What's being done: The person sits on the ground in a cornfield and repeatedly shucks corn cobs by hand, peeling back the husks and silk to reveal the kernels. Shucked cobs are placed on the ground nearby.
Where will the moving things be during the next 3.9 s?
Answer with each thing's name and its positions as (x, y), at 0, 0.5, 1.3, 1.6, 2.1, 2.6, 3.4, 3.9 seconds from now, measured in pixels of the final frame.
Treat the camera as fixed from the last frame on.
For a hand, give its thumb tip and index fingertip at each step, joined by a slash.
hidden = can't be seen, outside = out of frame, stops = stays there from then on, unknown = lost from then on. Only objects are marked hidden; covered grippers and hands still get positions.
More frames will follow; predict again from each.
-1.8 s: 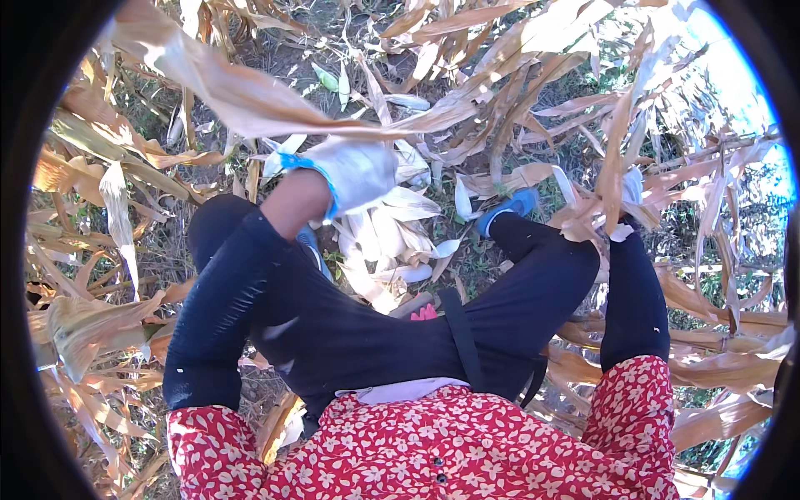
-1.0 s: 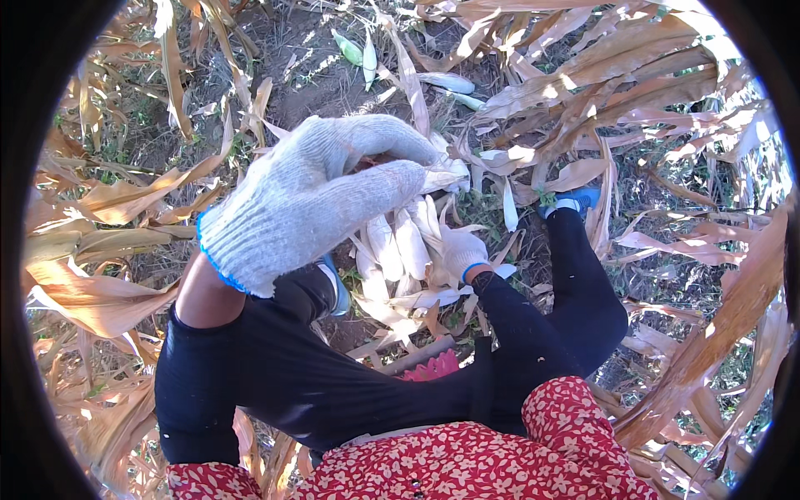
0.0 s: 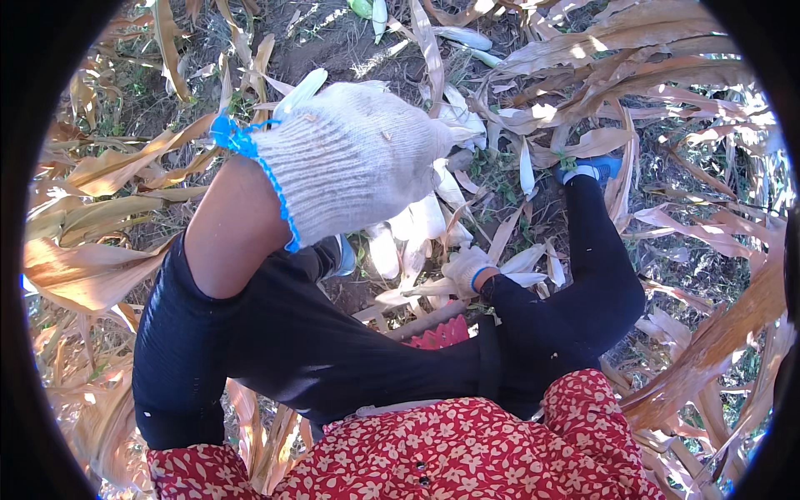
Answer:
corn cob with pale husk and deep yellow kernels: hidden (495, 159) (484, 103) (516, 135) (537, 127) (566, 104) (480, 109) (468, 123)
left hand: (417, 176)/(416, 157) (490, 170)/(469, 163) (451, 100)/(458, 109) (503, 187)/(501, 198) (413, 220)/(406, 218) (505, 238)/(497, 231) (469, 120)/(454, 125) (453, 110)/(454, 118)
right hand: (461, 287)/(455, 272) (499, 190)/(481, 149) (482, 116)/(479, 106) (533, 115)/(494, 106) (555, 112)/(525, 113) (576, 105)/(554, 97) (462, 151)/(463, 116) (471, 139)/(452, 119)

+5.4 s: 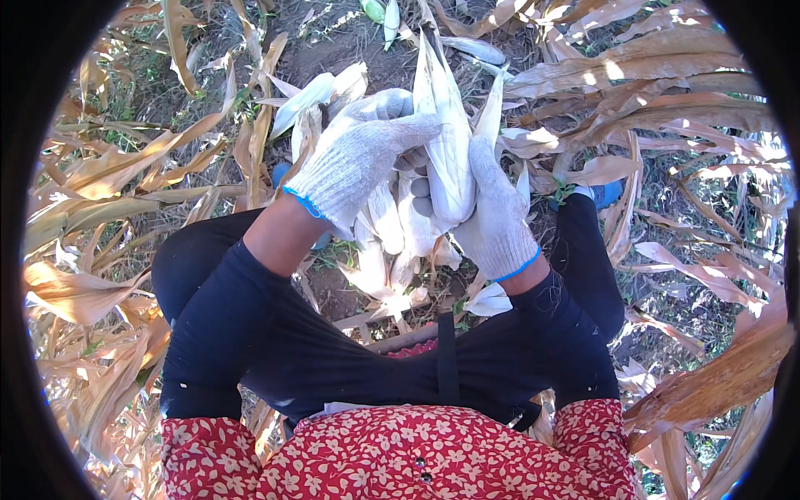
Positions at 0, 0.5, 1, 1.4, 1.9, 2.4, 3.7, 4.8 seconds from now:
corn cob with pale husk and deep yellow kernels: (445, 137) (445, 126) (426, 102) (407, 80) (466, 163) (454, 144) (473, 131) (478, 145)
left hand: (435, 123)/(438, 127) (443, 137)/(445, 135) (415, 117)/(419, 120) (406, 105)/(406, 107) (444, 177)/(441, 173) (416, 134)/(427, 136) (436, 129)/(441, 127) (465, 230)/(483, 227)
right hand: (470, 149)/(434, 143) (485, 139)/(477, 127) (552, 151)/(547, 150) (609, 163)/(630, 164) (486, 186)/(469, 137) (461, 187)/(441, 150) (465, 161)/(458, 139) (527, 134)/(467, 127)

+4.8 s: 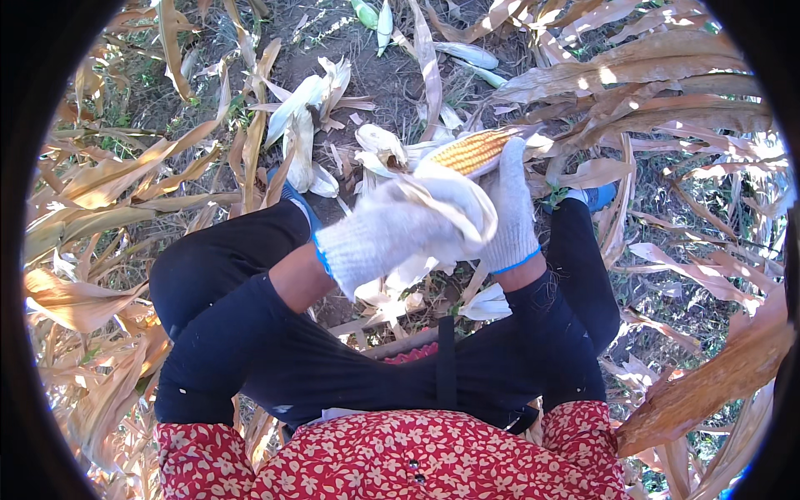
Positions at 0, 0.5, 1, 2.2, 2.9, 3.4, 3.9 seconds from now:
corn cob with pale husk and deep yellow kernels: (470, 152) (475, 178) (440, 214) (537, 157) (470, 209) (412, 101) (358, 30)
left hand: (458, 237)/(476, 233) (399, 265)/(448, 249) (419, 141)/(427, 175) (414, 212)/(446, 186) (454, 288)/(452, 268) (331, 165)/(303, 130) (256, 287)/(254, 275)
right hand: (519, 140)/(460, 134) (504, 146)/(471, 157) (454, 174)/(417, 186) (553, 133)/(555, 129) (471, 165)/(439, 174) (478, 114)/(455, 105) (460, 150)/(434, 143)

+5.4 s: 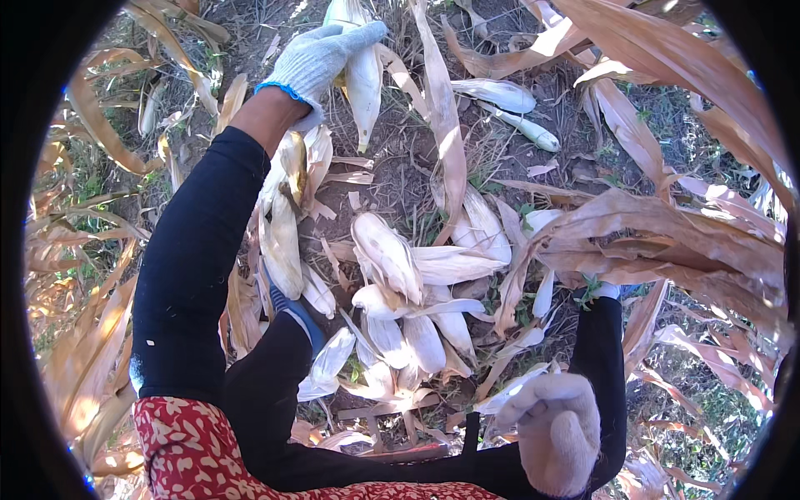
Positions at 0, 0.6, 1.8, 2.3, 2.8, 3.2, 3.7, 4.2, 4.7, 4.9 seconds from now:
small corn cob with pale husk and patchy kernels: (362, 81) outside (499, 391) (555, 343) (470, 386) (472, 386) (491, 319) (522, 337) (493, 324) (467, 332)
left hand: (374, 41)/(361, 44) (513, 489)/(516, 420) (438, 424)/(461, 424) outside/(479, 494) (473, 437)/(474, 409) (458, 419)/(466, 411) (443, 364)/(472, 366) (468, 457)/(479, 454) (471, 425)/(465, 376) (487, 412)/(458, 380)
right hand: (569, 418)/(540, 386) (463, 467)/(476, 408) (498, 391)/(456, 364) (570, 350)/(529, 338) (440, 429)/(464, 379) (447, 443)/(488, 402) (489, 401)/(499, 347) (595, 336)/(544, 345) (479, 412)/(487, 379) (441, 417)/(470, 374)

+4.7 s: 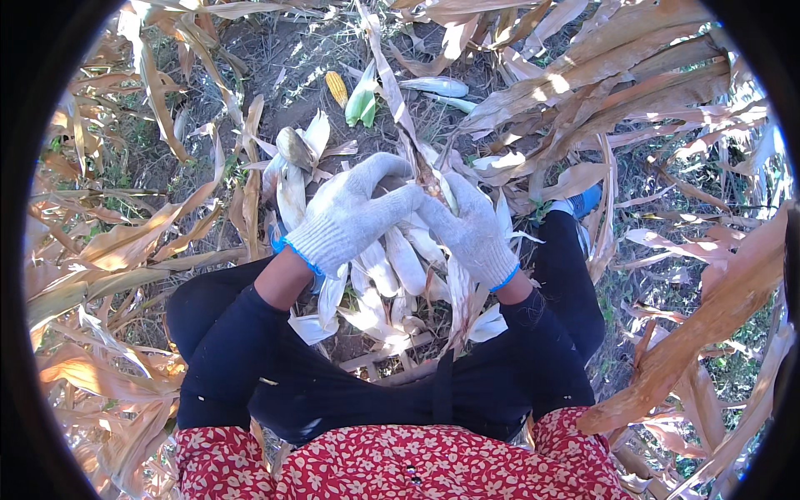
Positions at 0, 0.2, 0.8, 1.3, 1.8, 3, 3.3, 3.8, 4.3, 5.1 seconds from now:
small corn cob with pale husk and patchy kernels: (434, 185) (421, 199) (430, 185) (466, 166) (440, 198) (339, 121) stops
corn ear with green husk: (362, 99) (362, 99) (362, 99) (362, 99) (362, 99) (362, 99) (362, 99) (368, 97) (414, 205) (421, 244)
large corn cob with tan weathered husk: (291, 195) (291, 195) (291, 195) (291, 195) (291, 195) (291, 195) (291, 195) (291, 195) (291, 195) (278, 178)
left hand: (411, 200)/(406, 184) (418, 186)/(406, 197) (390, 163)/(397, 186) (400, 180)/(405, 215) (430, 246)/(421, 236) (285, 343)/(283, 338) (278, 186)/(280, 182) (365, 110)/(357, 96) (372, 159)/(365, 163) (257, 146)/(260, 145)
right hand: (419, 201)/(426, 196) (398, 224)/(417, 201) (403, 202)/(424, 172) (490, 146)/(471, 144) (460, 178)/(447, 167) (414, 170)/(397, 174) (436, 182)/(407, 186) (485, 200)/(459, 205) (481, 202)/(458, 213) (466, 199)/(442, 204)

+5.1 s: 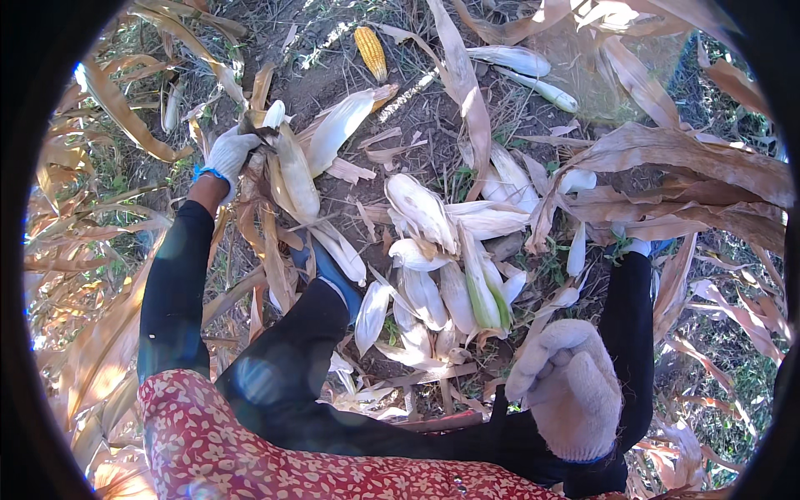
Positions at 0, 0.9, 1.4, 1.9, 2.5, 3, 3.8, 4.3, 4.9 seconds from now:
large corn cob with tan weathered husk: (294, 175) (326, 207) (344, 211) (466, 355) (478, 368) (496, 340) (473, 348) (509, 361) (539, 294)
small white husk piece: hidden hidden hidden hidden (443, 272) hidden (167, 215) stops
left hand: (260, 138)/(265, 135) (259, 143)/(274, 118) (339, 217)/(337, 178) (411, 323)/(466, 282) (449, 320)/(447, 268) (136, 253)/(179, 206) (454, 301)/(451, 299) (505, 334)/(519, 339) (491, 410)/(478, 379)
right hand: (589, 359)/(549, 336) (589, 351)/(554, 332) (584, 356)/(551, 330) (478, 397)/(467, 324) (502, 356)/(459, 310) (500, 327)/(472, 291) (439, 347)/(468, 297) (557, 289)/(494, 264) (580, 251)/(532, 246)

